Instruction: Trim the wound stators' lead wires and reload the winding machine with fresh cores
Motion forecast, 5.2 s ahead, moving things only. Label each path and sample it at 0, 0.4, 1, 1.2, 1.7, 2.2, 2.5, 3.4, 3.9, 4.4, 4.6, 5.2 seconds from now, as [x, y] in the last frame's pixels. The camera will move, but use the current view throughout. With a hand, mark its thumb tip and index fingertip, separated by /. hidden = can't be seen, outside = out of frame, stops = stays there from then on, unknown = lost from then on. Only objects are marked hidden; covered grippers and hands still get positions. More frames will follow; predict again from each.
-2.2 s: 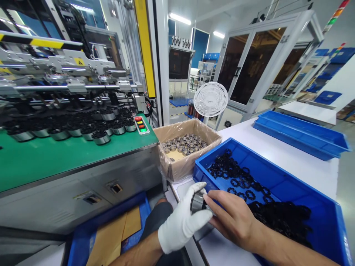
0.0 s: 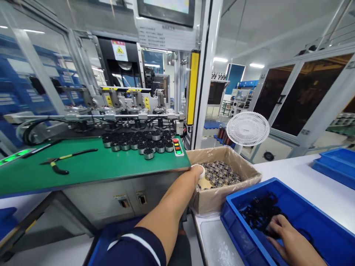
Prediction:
steel stator core: hidden hidden [233, 241] [242, 254] [232, 251] [231, 254] [227, 250] [246, 258] [228, 256] [231, 257] [229, 256] [227, 255]
black plastic end cap: [272, 231] [268, 239] [256, 263] [254, 263] [241, 260] [240, 265] [234, 262] [235, 251] [218, 253] [223, 250] stops
black plastic end cap: hidden hidden hidden hidden hidden hidden hidden hidden [270, 227] outside [240, 265] outside
left hand: [211, 174]/[208, 171] [220, 164]/[218, 162] [240, 251]/[244, 225] outside/[252, 235] outside/[241, 227] outside/[241, 233] outside/[235, 234] outside/[248, 245] outside/[234, 246] outside/[241, 247] outside/[237, 245] outside/[240, 236]

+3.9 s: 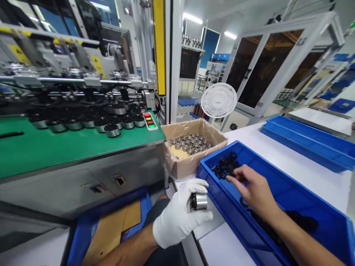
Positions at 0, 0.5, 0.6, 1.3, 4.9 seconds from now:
black plastic end cap: [231, 174] [212, 206] [210, 205] [208, 206] hidden
left hand: [213, 217]/[205, 193] [222, 222]/[211, 193] [220, 223]/[208, 192] [216, 224]/[210, 186] [189, 139]/[186, 138]
right hand: [227, 179]/[232, 180] [219, 214]/[217, 212] [219, 213]/[216, 198] [220, 214]/[211, 203] unknown

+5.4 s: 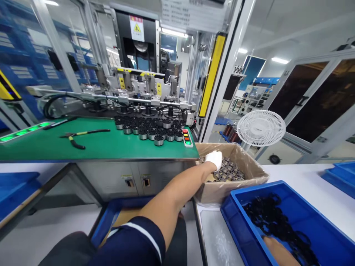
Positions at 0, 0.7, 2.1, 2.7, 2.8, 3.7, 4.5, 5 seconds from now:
steel stator core: hidden [226, 227] [233, 238] [229, 233] [229, 232] [230, 232] [230, 242] [232, 243]
black plastic end cap: hidden [249, 245] [242, 247] [236, 242] [235, 240] [221, 228] [223, 235] [225, 237]
black plastic end cap: hidden hidden hidden hidden hidden hidden [245, 261] [242, 253]
left hand: [224, 162]/[222, 157] [241, 255]/[237, 219] outside/[242, 224] [239, 250]/[233, 218] [236, 245]/[232, 220] [235, 242]/[235, 225] outside/[245, 233] outside/[241, 232]

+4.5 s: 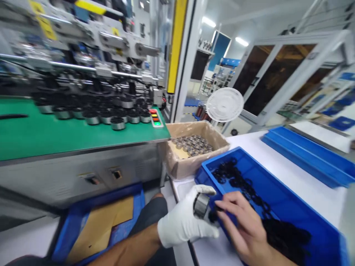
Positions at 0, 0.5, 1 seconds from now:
left hand: [223, 238]/[214, 194] [221, 227]/[210, 194] [226, 239]/[212, 198]
right hand: [226, 212]/[219, 206] [220, 220]/[216, 201] [219, 222]/[216, 204]

